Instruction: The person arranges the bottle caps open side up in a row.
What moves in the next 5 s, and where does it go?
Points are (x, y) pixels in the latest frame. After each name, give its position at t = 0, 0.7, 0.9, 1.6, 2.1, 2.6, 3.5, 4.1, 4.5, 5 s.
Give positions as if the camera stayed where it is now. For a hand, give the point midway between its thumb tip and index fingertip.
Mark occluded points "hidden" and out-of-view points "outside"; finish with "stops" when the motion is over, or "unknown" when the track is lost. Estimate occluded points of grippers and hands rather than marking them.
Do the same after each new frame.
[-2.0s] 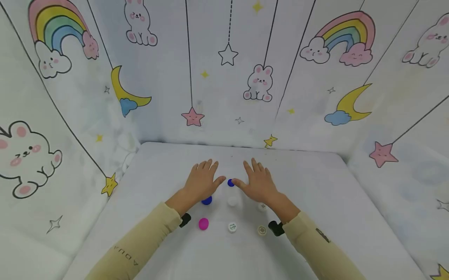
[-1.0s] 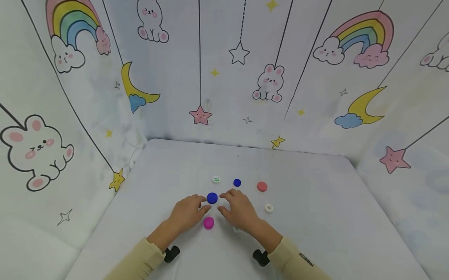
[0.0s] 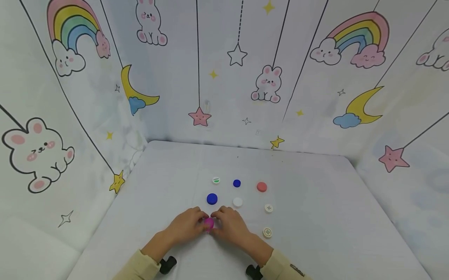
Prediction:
magenta bottle cap: (209, 222) (208, 224) (208, 223) (209, 217) (208, 214) (210, 210) (206, 215) (206, 218) (206, 221) (204, 224)
left hand: (210, 224) (208, 227) (207, 226) (209, 220) (209, 217) (210, 214) (205, 211) (205, 219) (205, 223) (203, 225)
right hand: (212, 225) (212, 226) (212, 224) (211, 220) (208, 216) (210, 213) (207, 215) (206, 220) (205, 223) (206, 225)

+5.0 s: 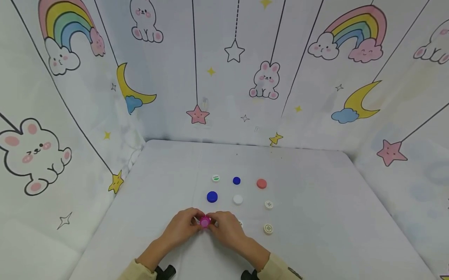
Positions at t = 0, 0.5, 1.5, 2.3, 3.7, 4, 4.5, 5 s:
left hand: (204, 223) (204, 223) (205, 218) (225, 218) (237, 227) stops
right hand: (207, 223) (206, 223) (210, 220) (238, 217) (246, 225) stops

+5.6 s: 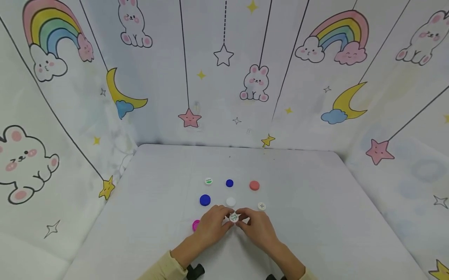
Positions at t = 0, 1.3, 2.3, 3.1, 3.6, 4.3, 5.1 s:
white bottle cap with dark green print: (234, 218) (231, 222) (232, 222) (231, 228) (231, 229) hidden hidden
left hand: (235, 219) (231, 219) (232, 225) (230, 230) (230, 230) (239, 223) (260, 227)
right hand: (237, 219) (232, 224) (234, 225) (233, 231) (233, 231) (244, 226) (267, 228)

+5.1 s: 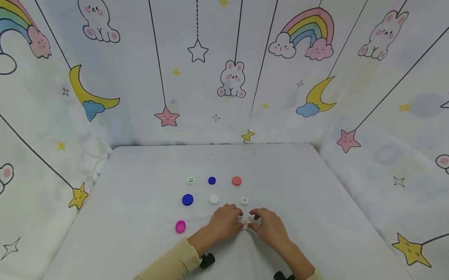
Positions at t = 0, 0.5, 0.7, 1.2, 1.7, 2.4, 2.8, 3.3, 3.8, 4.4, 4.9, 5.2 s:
beige bottle cap: (246, 224) (245, 223) (245, 224) (246, 223) (248, 217) (250, 212) (251, 210) (252, 211) (252, 209) (252, 214) (250, 219) (249, 221)
left hand: (243, 221) (244, 224) (243, 225) (245, 224) (247, 218) (250, 214) (252, 214) (252, 208) (250, 209) (251, 216) (249, 221) (248, 223)
right hand: (250, 221) (252, 226) (251, 228) (249, 226) (250, 220) (253, 214) (254, 211) (256, 209) (252, 212) (254, 217) (253, 221) (250, 224)

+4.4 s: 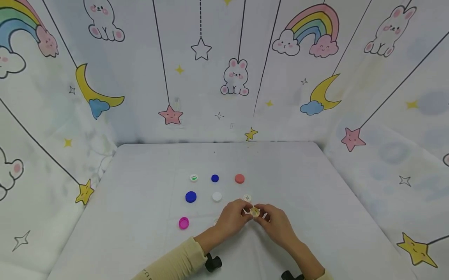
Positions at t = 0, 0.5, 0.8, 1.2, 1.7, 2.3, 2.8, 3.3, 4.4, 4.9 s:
beige bottle cap: (255, 212) (253, 217) (251, 219) (252, 221) stops
left hand: (254, 214) (252, 218) (251, 220) (250, 223) (251, 225) (250, 224) (247, 213) (244, 204) stops
right hand: (256, 215) (255, 219) (253, 222) (253, 224) (254, 225) (254, 225) (255, 215) (253, 205) (250, 200) (248, 200)

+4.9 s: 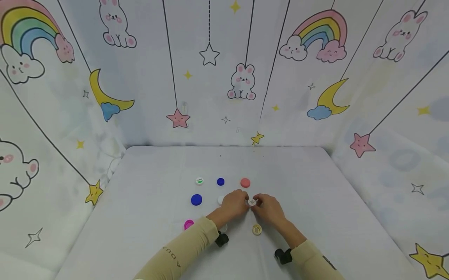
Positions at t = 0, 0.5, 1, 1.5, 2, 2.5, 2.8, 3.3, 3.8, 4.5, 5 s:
left hand: (249, 205) (252, 203) (253, 198) (253, 195) (253, 195) (253, 194) (254, 194) (254, 197) (254, 198) (252, 204) (252, 205)
right hand: (254, 205) (256, 203) (256, 198) (257, 196) (256, 196) (256, 196) (256, 197) (256, 197) (256, 199) (255, 206) (255, 206)

